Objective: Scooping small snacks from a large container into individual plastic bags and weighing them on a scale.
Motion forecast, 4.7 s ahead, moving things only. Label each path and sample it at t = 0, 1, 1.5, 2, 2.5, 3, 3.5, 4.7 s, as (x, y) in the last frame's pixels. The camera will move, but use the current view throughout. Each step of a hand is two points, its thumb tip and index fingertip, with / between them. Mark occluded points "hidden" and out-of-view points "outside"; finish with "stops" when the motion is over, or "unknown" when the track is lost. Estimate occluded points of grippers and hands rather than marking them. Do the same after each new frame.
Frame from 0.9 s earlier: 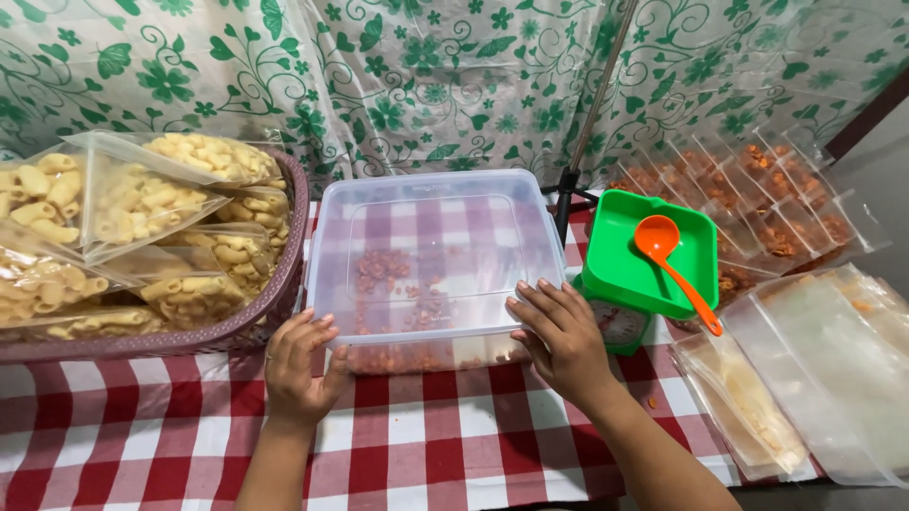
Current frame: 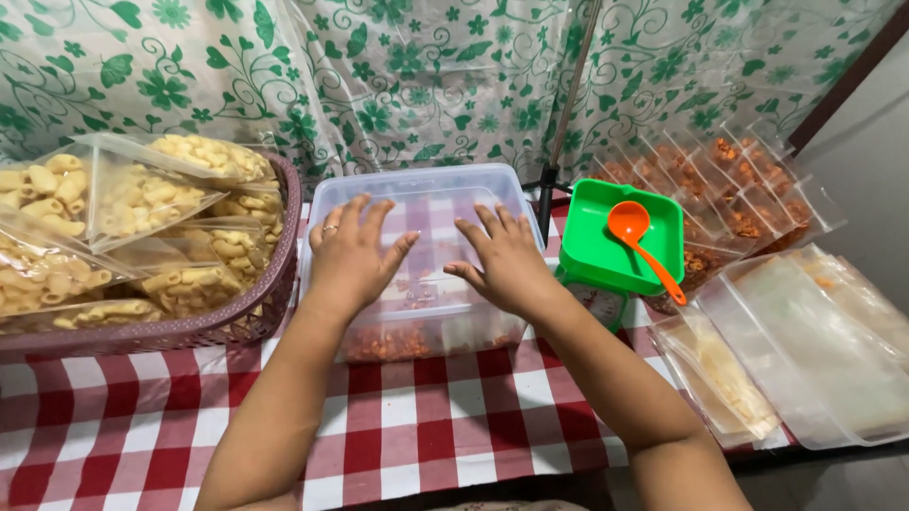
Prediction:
left hand: (410, 236)/(389, 206) (388, 257)/(364, 233) (391, 257)/(366, 233) (394, 259)/(374, 252) (394, 230)/(376, 212) (401, 180)/(384, 181) (400, 186)/(383, 175) (376, 198)/(347, 181)
right hand: (448, 266)/(457, 222) (451, 273)/(463, 240) (449, 273)/(462, 243) (449, 272)/(462, 243) (454, 243)/(468, 205) (458, 184)/(485, 170) (458, 180)/(487, 164) (459, 179)/(485, 158)

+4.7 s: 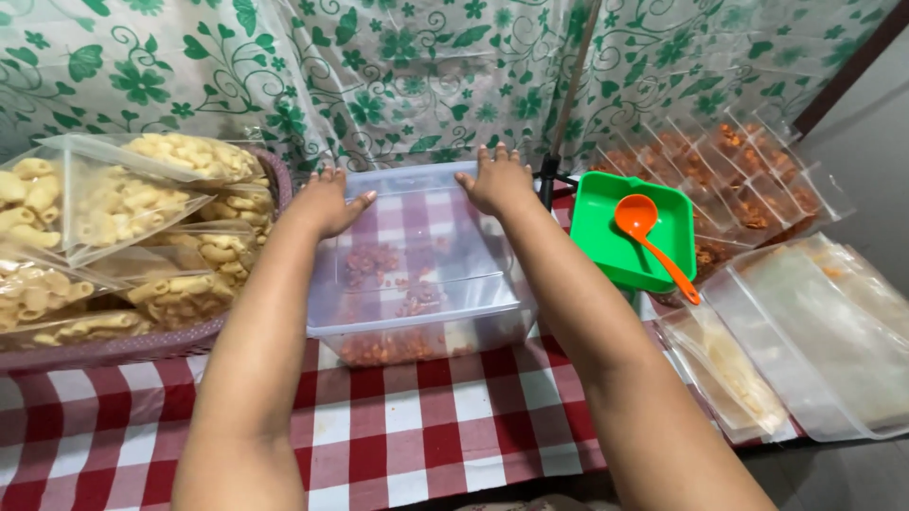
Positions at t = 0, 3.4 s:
left hand: (371, 195)/(340, 176) outside/(354, 501)
right hand: (457, 171)/(484, 149) (650, 488)/(602, 431)

